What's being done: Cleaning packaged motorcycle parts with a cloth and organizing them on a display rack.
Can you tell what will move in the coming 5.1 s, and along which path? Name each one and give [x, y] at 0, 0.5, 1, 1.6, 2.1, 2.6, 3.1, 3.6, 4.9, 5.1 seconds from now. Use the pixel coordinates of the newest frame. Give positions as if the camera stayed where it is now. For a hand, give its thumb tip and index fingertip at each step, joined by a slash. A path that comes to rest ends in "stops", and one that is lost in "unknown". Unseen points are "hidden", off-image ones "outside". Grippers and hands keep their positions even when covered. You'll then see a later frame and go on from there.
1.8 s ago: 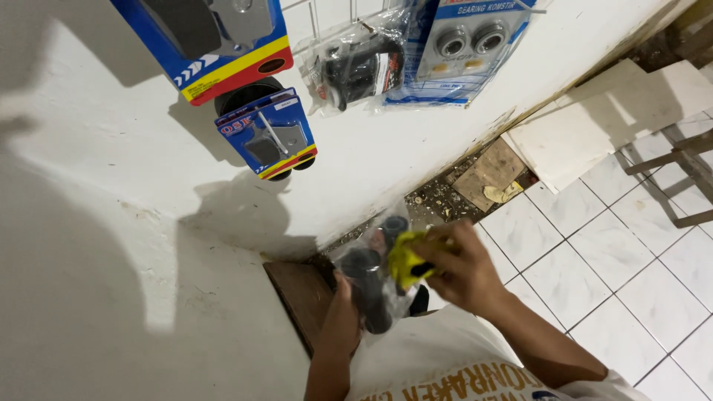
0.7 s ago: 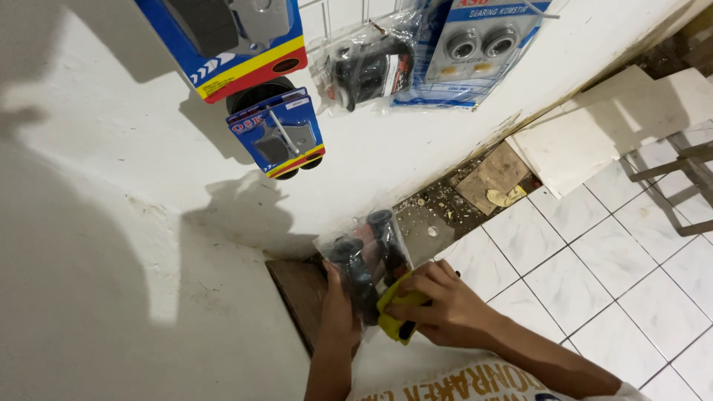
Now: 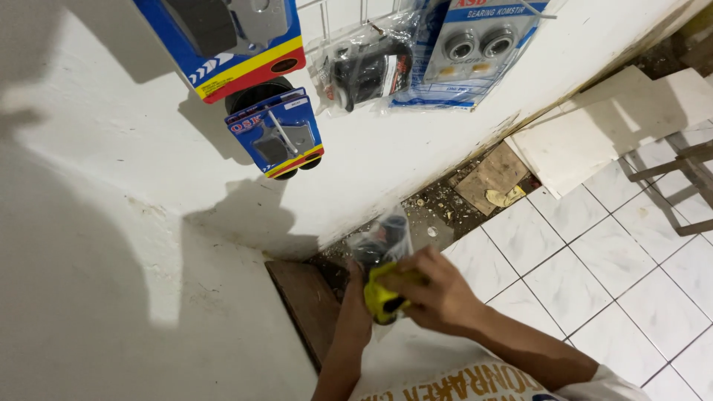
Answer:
clear plastic bag of black handlebar grips: [377, 258] [365, 260] [362, 259] [366, 262] [377, 274] [385, 279] [372, 268] [363, 264] [366, 264] [389, 278]
yellow and black cleaning cloth: [385, 293] [385, 318] [397, 327] [404, 309] [406, 273] [419, 246] [410, 277] [405, 306] [419, 282] [420, 243]
left hand: [347, 265]/[378, 256] [331, 261]/[367, 250] [322, 261]/[359, 248] [325, 261]/[360, 247] [340, 266]/[376, 261] [346, 270]/[383, 269] [327, 264]/[366, 257] [321, 259]/[360, 241] [323, 263]/[360, 253] [348, 268]/[385, 269]
right hand: [400, 303]/[385, 285] [404, 327]/[380, 316] [407, 334]/[388, 323] [414, 316]/[398, 300] [416, 288]/[404, 262] [428, 261]/[420, 235] [425, 288]/[409, 264] [417, 314]/[400, 303] [431, 288]/[411, 281] [432, 261]/[423, 234]

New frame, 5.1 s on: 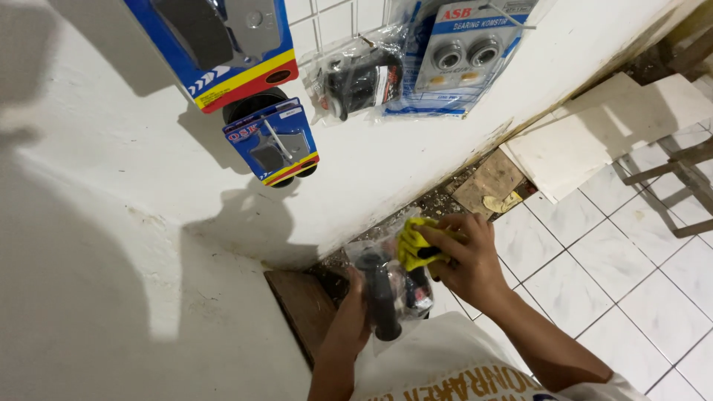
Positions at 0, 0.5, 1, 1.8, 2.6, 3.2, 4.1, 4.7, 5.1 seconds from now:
clear plastic bag of black handlebar grips: [389, 282] [378, 277] [359, 263] [375, 278] [393, 285] [382, 279] [382, 279] [388, 283] [362, 266]
yellow and black cleaning cloth: [418, 245] [417, 261] [407, 303] [407, 258] [411, 240] [405, 263] [400, 262] [408, 246] [403, 300]
left hand: [348, 272]/[385, 274] [338, 267]/[376, 267] [315, 263]/[350, 248] [330, 269]/[368, 266] [351, 274]/[386, 272] [340, 267]/[382, 271] [339, 270]/[374, 265] [348, 274]/[382, 273] [319, 267]/[356, 252]
right hand: [430, 263]/[420, 236] [426, 269]/[413, 253] [419, 311]/[399, 301] [420, 274]/[405, 250] [424, 255]/[412, 230] [413, 270]/[401, 255] [414, 273]/[398, 257] [419, 264]/[409, 238] [412, 306]/[397, 296]

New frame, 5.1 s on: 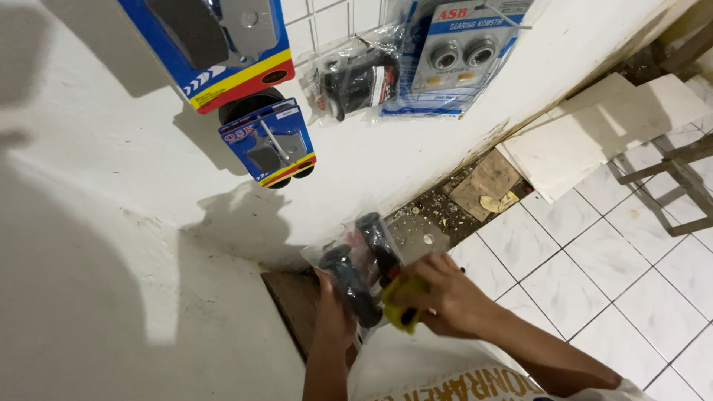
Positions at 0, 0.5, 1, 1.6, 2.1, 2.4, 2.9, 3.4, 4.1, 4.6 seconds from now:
clear plastic bag of black handlebar grips: [360, 267] [358, 267] [387, 287] [379, 284] [348, 268] [388, 295] [384, 288] [346, 264] [363, 267] [355, 262]
yellow and black cleaning cloth: [401, 302] [392, 309] [407, 245] [407, 256] [399, 308] [411, 248] [406, 260] [394, 300] [407, 301] [407, 318]
left hand: [317, 269]/[354, 253] [318, 268]/[351, 255] [343, 275]/[381, 268] [338, 274]/[378, 275] [306, 269]/[338, 252] [349, 276]/[380, 275] [346, 274]/[382, 271] [312, 280]/[347, 266] [330, 277]/[362, 263] [323, 279]/[349, 260]
right hand: [411, 307]/[395, 298] [410, 312]/[389, 303] [417, 259]/[405, 234] [415, 272]/[404, 246] [405, 315]/[389, 303] [421, 264]/[411, 236] [424, 284]/[410, 256] [403, 316]/[397, 277] [414, 306]/[407, 274] [412, 321]/[408, 294]

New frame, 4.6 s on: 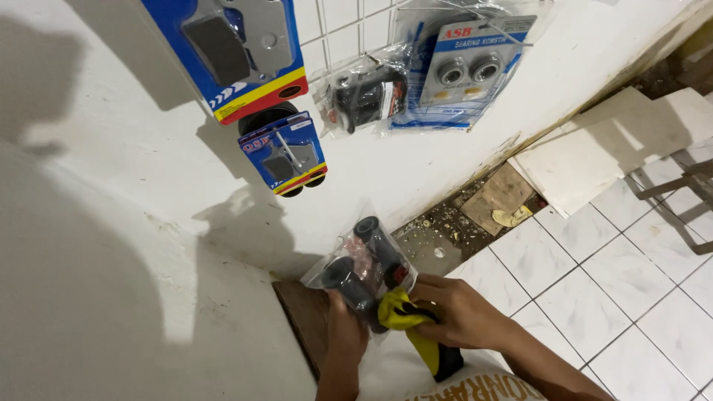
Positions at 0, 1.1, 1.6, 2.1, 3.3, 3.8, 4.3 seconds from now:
clear plastic bag of black handlebar grips: [363, 271] [379, 281] [388, 287] [396, 280] [403, 292] [401, 292] [394, 283]
yellow and black cleaning cloth: [413, 326] [407, 301] [421, 284] [453, 269] [428, 266] [428, 276] [428, 291]
left hand: [331, 287]/[357, 269] [349, 287]/[376, 273] [354, 287]/[389, 279] [380, 306]/[383, 302] [392, 308]/[397, 300] [387, 303]/[392, 312] [382, 316]/[386, 294]
right hand: [418, 329]/[414, 302] [412, 305]/[412, 280] [429, 289]/[431, 261] [461, 273]/[464, 241] [446, 288]/[437, 258] [443, 297]/[438, 264] [452, 305]/[430, 291]

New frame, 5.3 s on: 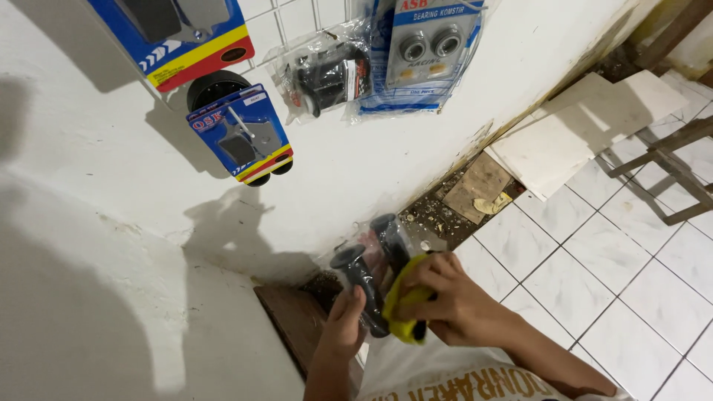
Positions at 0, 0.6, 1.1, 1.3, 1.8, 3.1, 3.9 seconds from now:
clear plastic bag of black handlebar grips: [372, 271] [365, 271] [382, 289] [360, 280] [361, 285] [358, 282] [348, 283]
yellow and black cleaning cloth: [405, 300] [414, 286] [426, 260] [432, 289] [428, 279] [430, 286] [437, 295]
left hand: [364, 301]/[369, 291] [340, 291]/[360, 285] [356, 307]/[366, 301] [327, 294]/[352, 279] [320, 300]/[348, 277] [319, 298]/[345, 283] [309, 297]/[333, 283]
right hand: [431, 317]/[402, 314] [441, 296]/[410, 285] [444, 271]/[426, 251] [453, 297]/[425, 286] [443, 287]/[423, 268] [436, 291]/[421, 276] [442, 296]/[420, 287]

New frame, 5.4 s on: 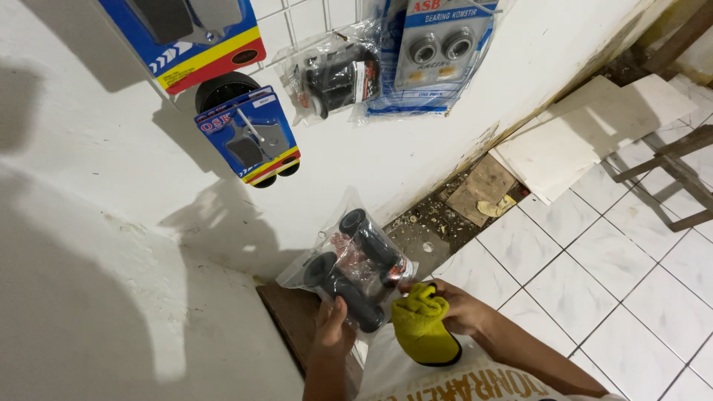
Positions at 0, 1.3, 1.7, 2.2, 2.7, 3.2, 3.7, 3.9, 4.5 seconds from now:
clear plastic bag of black handlebar grips: [353, 267] [347, 280] [352, 281] [362, 287] stops
yellow and black cleaning cloth: [423, 324] [397, 316] [446, 282] [413, 284] [413, 290] [413, 291] [398, 298] [415, 304] [414, 281]
left hand: [338, 299]/[347, 283] [356, 328]/[365, 310] [354, 352]/[367, 333] [338, 397]/[355, 376] unknown
right hand: [435, 314]/[408, 289] [413, 330]/[410, 326] [456, 294]/[438, 282] [425, 310]/[406, 304] [425, 312]/[404, 309] [426, 308]/[404, 308] [418, 310]/[393, 309] [432, 313]/[405, 312] [428, 299]/[408, 289]

